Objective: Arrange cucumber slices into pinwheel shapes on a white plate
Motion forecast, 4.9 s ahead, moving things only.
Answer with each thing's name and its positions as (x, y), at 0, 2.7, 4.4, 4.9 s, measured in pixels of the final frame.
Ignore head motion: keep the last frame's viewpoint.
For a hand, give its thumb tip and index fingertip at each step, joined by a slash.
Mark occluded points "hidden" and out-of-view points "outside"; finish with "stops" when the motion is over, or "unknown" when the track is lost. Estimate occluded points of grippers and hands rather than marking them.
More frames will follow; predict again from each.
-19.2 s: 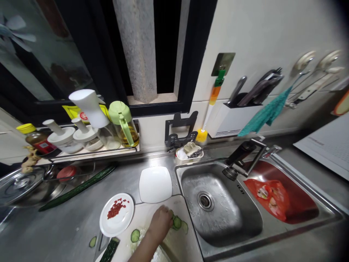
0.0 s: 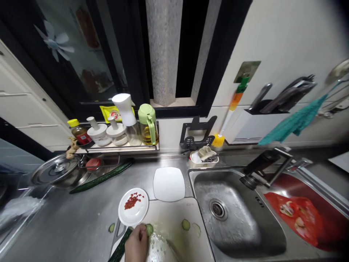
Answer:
white square plate: (169, 183) (169, 184) hidden (171, 222)
left hand: (145, 229)/(146, 231) (160, 196)/(156, 194) unknown

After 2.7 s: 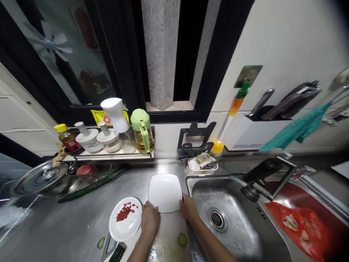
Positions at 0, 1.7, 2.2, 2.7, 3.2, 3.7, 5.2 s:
white square plate: (165, 193) hidden (166, 236) stops
half-moon cucumber slice: hidden hidden hidden (143, 250) (161, 253) (164, 239) (164, 210)

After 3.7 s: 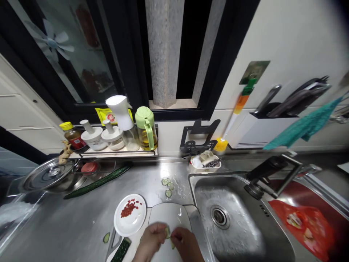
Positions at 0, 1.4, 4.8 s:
half-moon cucumber slice: (168, 235) (168, 207) (167, 207)
left hand: (169, 230)/(167, 228) (164, 207)/(168, 207) unknown
right hand: (174, 237)/(172, 240) (174, 212)/(171, 214) (168, 236)/(166, 238)

